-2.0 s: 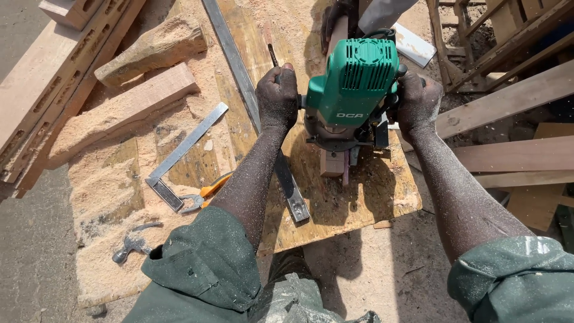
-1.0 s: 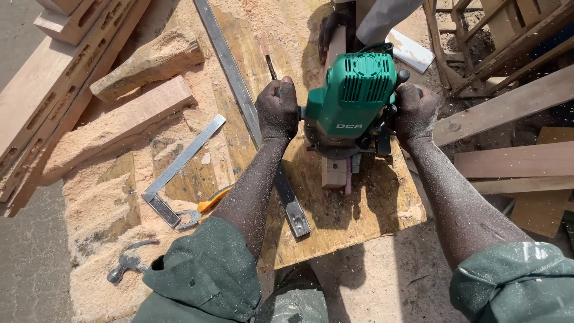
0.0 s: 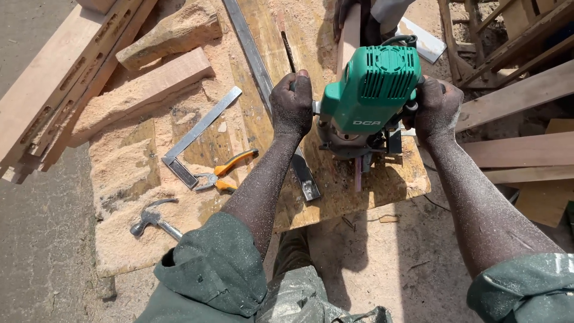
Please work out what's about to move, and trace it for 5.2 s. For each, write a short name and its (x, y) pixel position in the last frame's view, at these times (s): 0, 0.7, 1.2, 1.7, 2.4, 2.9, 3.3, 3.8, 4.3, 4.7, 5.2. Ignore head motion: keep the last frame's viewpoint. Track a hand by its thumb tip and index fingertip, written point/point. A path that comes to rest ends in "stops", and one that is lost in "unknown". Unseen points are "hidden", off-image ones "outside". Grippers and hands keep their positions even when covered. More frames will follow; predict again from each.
green plunge router: (369, 102) (366, 77) (371, 83) (370, 109) (369, 92) (372, 92) (374, 108) (372, 114) (371, 105) (368, 84) (373, 105)
left hand: (303, 72)/(306, 92) (307, 49)/(302, 73) (305, 51)/(309, 72) (303, 76)/(307, 97) (305, 60)/(308, 80) (306, 59)/(309, 80) (305, 77)/(307, 99) (306, 82)/(302, 105) (306, 74)/(309, 94) (307, 55)/(308, 76) (306, 73)/(308, 94)
right hand: (415, 78)/(413, 95) (418, 55)/(424, 76) (418, 57)/(415, 75) (423, 85)/(420, 100) (413, 64)/(414, 85) (420, 65)/(418, 84) (426, 85)/(422, 103) (425, 86)/(425, 112) (416, 79)/(414, 98) (415, 63)/(414, 80) (422, 80)/(417, 97)

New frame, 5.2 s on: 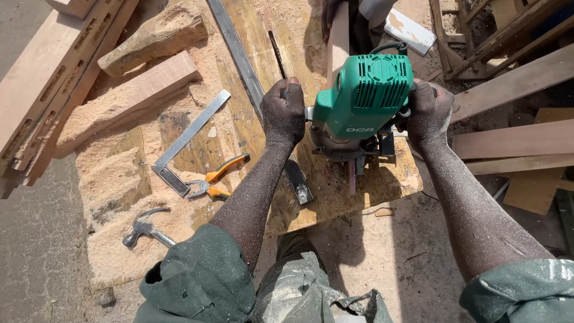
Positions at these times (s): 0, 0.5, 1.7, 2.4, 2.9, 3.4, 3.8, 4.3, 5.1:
green plunge router: (361, 109) (359, 118) (364, 93) (362, 123) (357, 111) (361, 122) (355, 113) (360, 87) (358, 61)
left hand: (292, 79)/(296, 99) (289, 89)/(296, 107) (292, 63)/(297, 83) (290, 93)/(297, 112) (292, 82)/(287, 106) (293, 94)/(290, 115) (288, 86)/(295, 103) (296, 63)/(292, 86) (297, 38)/(295, 61)
right hand: (409, 83)/(405, 99) (408, 94)/(406, 111) (418, 66)/(415, 82) (416, 98)/(413, 113) (409, 89)/(408, 109) (411, 101)/(409, 120) (402, 91)/(399, 105) (405, 61)/(413, 86) (408, 42)/(407, 63)

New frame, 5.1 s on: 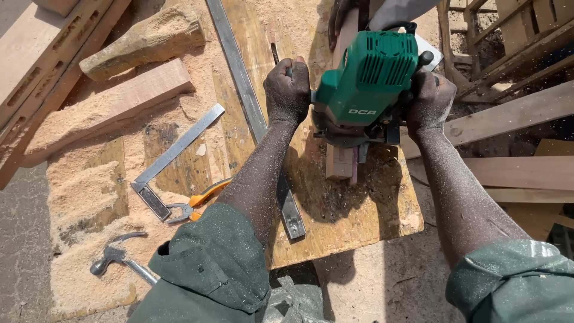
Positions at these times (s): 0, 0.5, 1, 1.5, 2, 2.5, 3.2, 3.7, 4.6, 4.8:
green plunge router: (365, 91) (376, 66) (369, 74) (362, 79) (373, 62) (366, 100) (363, 75) (372, 104) (355, 148) (359, 133)
left hand: (300, 61)/(295, 85) (303, 30)/(305, 54) (300, 40)/(301, 62) (301, 38)/(304, 58) (302, 27)/(306, 48) (295, 61)/(297, 84) (300, 40)/(303, 61) (296, 65)/(299, 90) (286, 113)/(291, 133) (286, 98)/(296, 115)
right hand: (422, 75)/(418, 97) (432, 46)/(426, 64) (420, 52)/(416, 70) (415, 54)/(414, 71) (425, 43)/(421, 64) (415, 75)/(412, 96) (413, 56)/(413, 74) (425, 80)/(420, 101) (414, 120)/(404, 143) (416, 104)/(408, 128)

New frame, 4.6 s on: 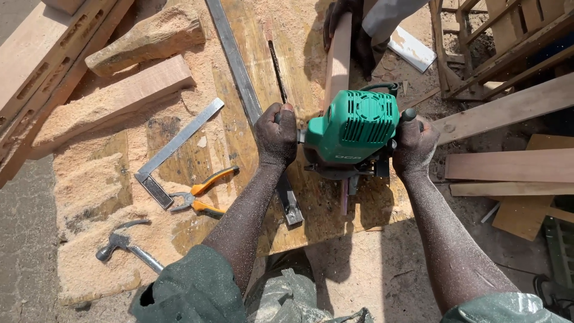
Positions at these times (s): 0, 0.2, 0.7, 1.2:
green plunge router: (350, 136) (353, 123) (357, 69) (373, 47)
left hand: (284, 104)/(289, 123) (285, 90)/(294, 107) (298, 40)/(302, 60) (306, 10)/(304, 38)
right hand: (404, 110)/(395, 132) (406, 95)/(400, 118) (408, 50)/(408, 69) (417, 32)/(413, 52)

